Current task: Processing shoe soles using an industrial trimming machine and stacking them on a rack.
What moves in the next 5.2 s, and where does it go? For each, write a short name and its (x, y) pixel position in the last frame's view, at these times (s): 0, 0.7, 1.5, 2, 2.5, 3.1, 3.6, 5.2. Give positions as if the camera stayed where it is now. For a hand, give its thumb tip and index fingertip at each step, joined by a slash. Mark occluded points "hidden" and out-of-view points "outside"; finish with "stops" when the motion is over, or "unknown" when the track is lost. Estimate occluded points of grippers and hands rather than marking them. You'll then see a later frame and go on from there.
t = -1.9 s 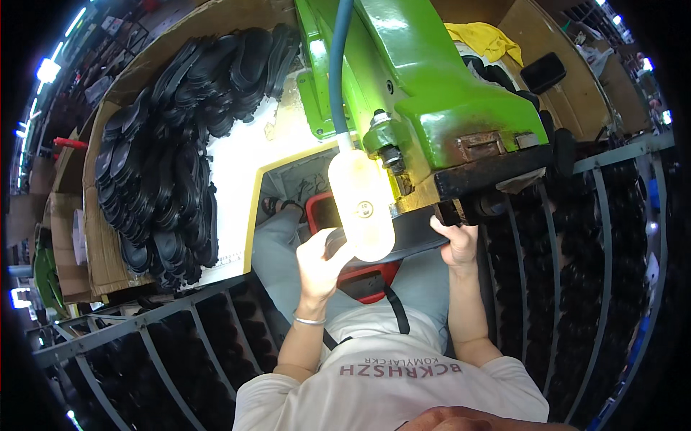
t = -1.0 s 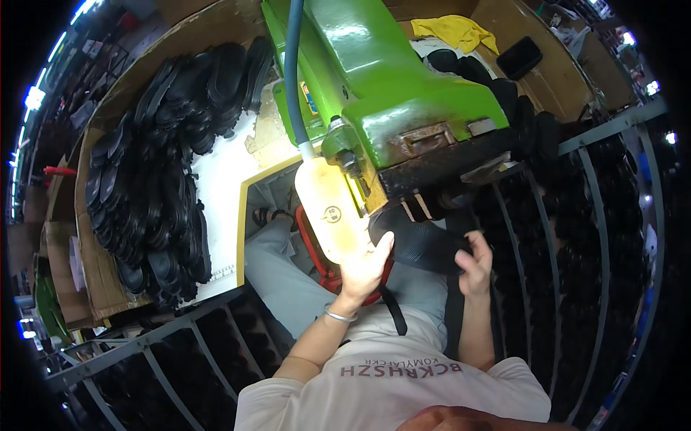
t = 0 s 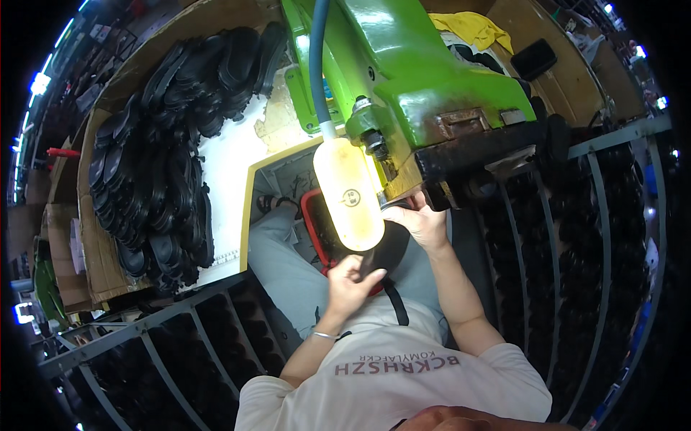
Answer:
black shoe sole: (387, 244) (534, 100) (525, 93) stops
black shoe sole: (238, 57) (235, 61) (231, 65) (387, 250) (406, 245) (408, 224) (389, 245) (394, 243)
left hand: (382, 272)/(372, 267) (263, 98)/(236, 95) (227, 80)/(197, 80) (375, 241)/(364, 222) (409, 215)/(410, 214) (364, 223)/(359, 207) (381, 241)/(376, 222) (391, 270)/(380, 271)
right hand: (382, 212)/(398, 176) (532, 115)/(548, 118) (464, 171)/(473, 158) (384, 272)/(379, 253) (399, 279)/(395, 255) (451, 209)/(457, 187) (394, 210)/(403, 183) (388, 214)/(406, 176)

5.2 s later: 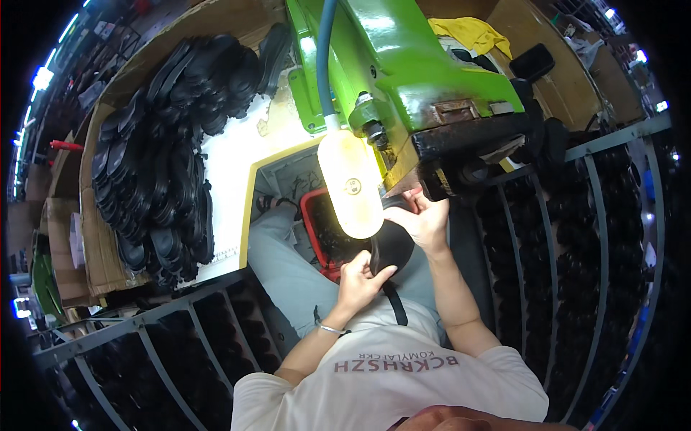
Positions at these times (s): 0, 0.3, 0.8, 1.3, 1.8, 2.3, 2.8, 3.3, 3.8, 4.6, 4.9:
black shoe sole: (391, 239) (519, 191) (582, 150) (565, 139) stops
black shoe sole: (274, 56) (274, 56) (321, 125) (366, 196) (398, 251) (410, 238) (424, 209) (353, 240) (409, 239) (394, 223) (362, 245)
left hand: (388, 269)/(377, 269) (347, 211)/(347, 203) (314, 138)/(313, 128) (269, 228)/(266, 221) (388, 237)/(380, 209) (396, 221)/(394, 219) (396, 219)/(389, 207) (335, 254)/(330, 241) (398, 214)/(395, 207) (349, 230)/(342, 214) (351, 260)/(345, 249)
right hand: (386, 212)/(403, 175) (552, 193)/(557, 183) (571, 162)/(581, 170) (446, 198)/(438, 194) (413, 264)/(415, 237) (422, 271)/(425, 248) (468, 182)/(474, 162) (391, 208)/(394, 191) (405, 269)/(409, 247) (428, 200)/(431, 184) (375, 215)/(384, 177)

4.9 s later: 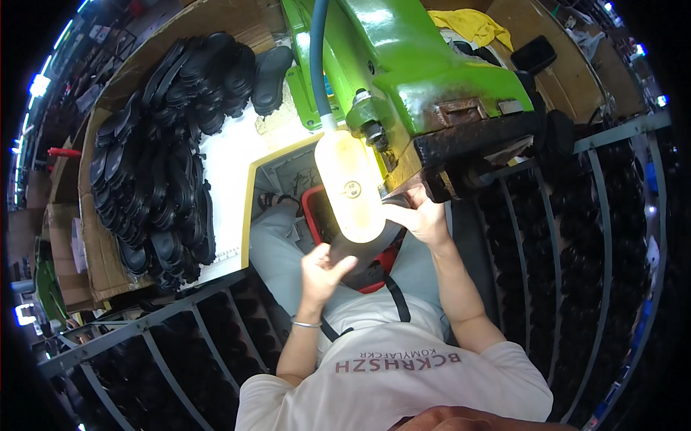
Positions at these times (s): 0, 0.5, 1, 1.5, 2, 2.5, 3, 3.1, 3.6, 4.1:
black shoe sole: (367, 244) (511, 137) (545, 119) (545, 119) (545, 119) (545, 119) hidden hidden hidden hidden
black shoe sole: (270, 79) (270, 79) (302, 149) (344, 239) (433, 242) (424, 237) (410, 218) (398, 220) (398, 246) (422, 231)
left hand: (355, 259)/(349, 247) (252, 182)/(254, 170) (242, 210)/(240, 198) (299, 248)/(276, 242) (418, 230)/(412, 216) (389, 218)/(384, 212) (365, 226)/(351, 203) (351, 236)/(340, 219) (390, 214)/(387, 201) (393, 211)/(389, 203)
right hand: (379, 212)/(388, 173) (550, 175)/(553, 164) (520, 159)/(525, 156) (391, 208)/(377, 208) (411, 265)/(413, 241) (434, 258)/(436, 230) (441, 197)/(448, 177) (428, 200)/(435, 178) (399, 220)/(410, 190) (420, 273)/(421, 257)

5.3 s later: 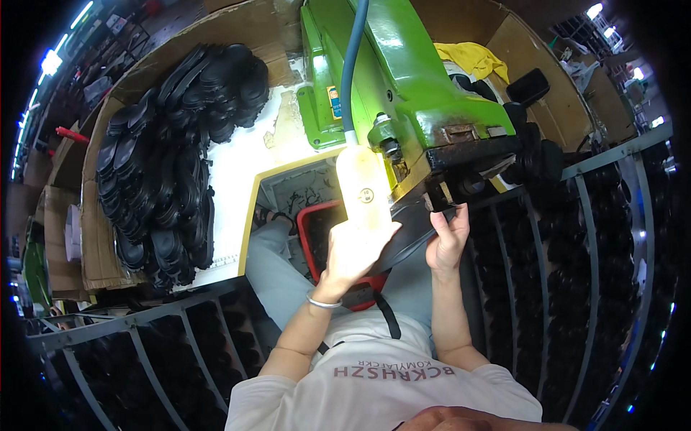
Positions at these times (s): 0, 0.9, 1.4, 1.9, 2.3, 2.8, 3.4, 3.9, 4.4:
black shoe sole: (404, 234) (409, 257) (409, 232) (442, 222) (401, 231) (364, 258) (499, 122) (456, 91) (465, 93)
left hand: (398, 233)/(387, 225) (381, 238)/(377, 230) (371, 231)/(364, 215) (405, 221)/(385, 212) (356, 226)/(347, 214) (346, 274)/(327, 272) (326, 222)/(325, 217) (263, 126)/(252, 114) (242, 96)/(223, 86)
right hand: (435, 210)/(446, 199) (429, 284)/(430, 268) (452, 198)/(453, 190) (483, 204)/(486, 197) (444, 195)/(448, 184) (384, 222)/(401, 185) (517, 159)/(528, 151) (459, 108)/(482, 110) (412, 202)/(420, 187)

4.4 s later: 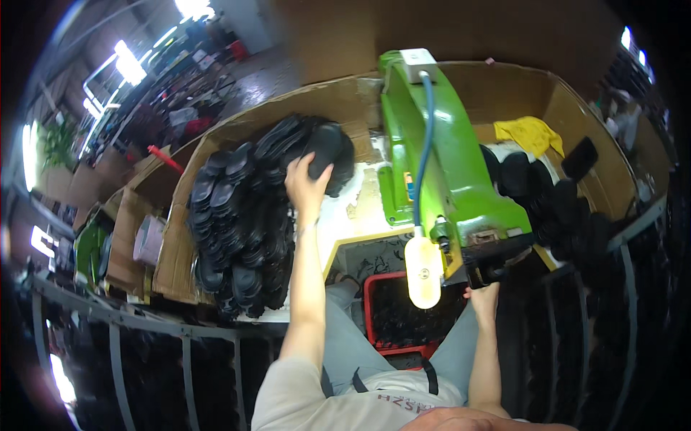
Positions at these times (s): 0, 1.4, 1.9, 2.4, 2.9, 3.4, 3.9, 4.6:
black shoe sole: (323, 151) (473, 303) (478, 300) (452, 303) (415, 325) (463, 323) (449, 308) (441, 319)
left hand: (323, 173)/(307, 162) (444, 305)/(440, 294) (450, 303)/(447, 295) (413, 305)/(412, 290) (396, 338)/(392, 326) (445, 303)/(443, 300) (416, 306)/(413, 295) (443, 312)/(441, 298)
right hand: (465, 278)/(473, 265) (511, 298)/(517, 279) (517, 283)/(526, 265) (491, 276)/(490, 260) (437, 296)/(444, 279) (462, 353)/(465, 335) (481, 291)/(483, 274) (446, 323)/(462, 304)

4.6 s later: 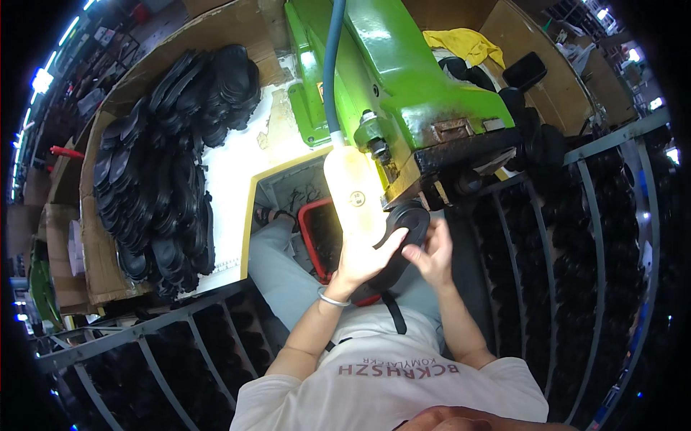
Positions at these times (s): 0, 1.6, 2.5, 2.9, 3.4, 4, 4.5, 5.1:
black shoe sole: (395, 244) (431, 154) (425, 68) hidden hidden hidden hidden hidden
black shoe sole: (232, 73) (232, 73) (232, 73) (196, 92) (379, 250) (415, 249) (406, 228) (395, 249)
left hand: (396, 235)/(392, 220) (423, 195)/(420, 192) (311, 160)/(308, 158) (207, 107)/(189, 107) (364, 250)/(350, 215) (398, 227)/(394, 220) (368, 233)/(362, 213) (390, 245)/(387, 229)
right hand: (403, 248)/(417, 224) (479, 203)/(475, 204) (467, 218)/(466, 220) (429, 217)/(429, 220) (405, 256)/(405, 241) (430, 269)/(433, 250) (447, 199)/(456, 173) (398, 224)/(409, 197)

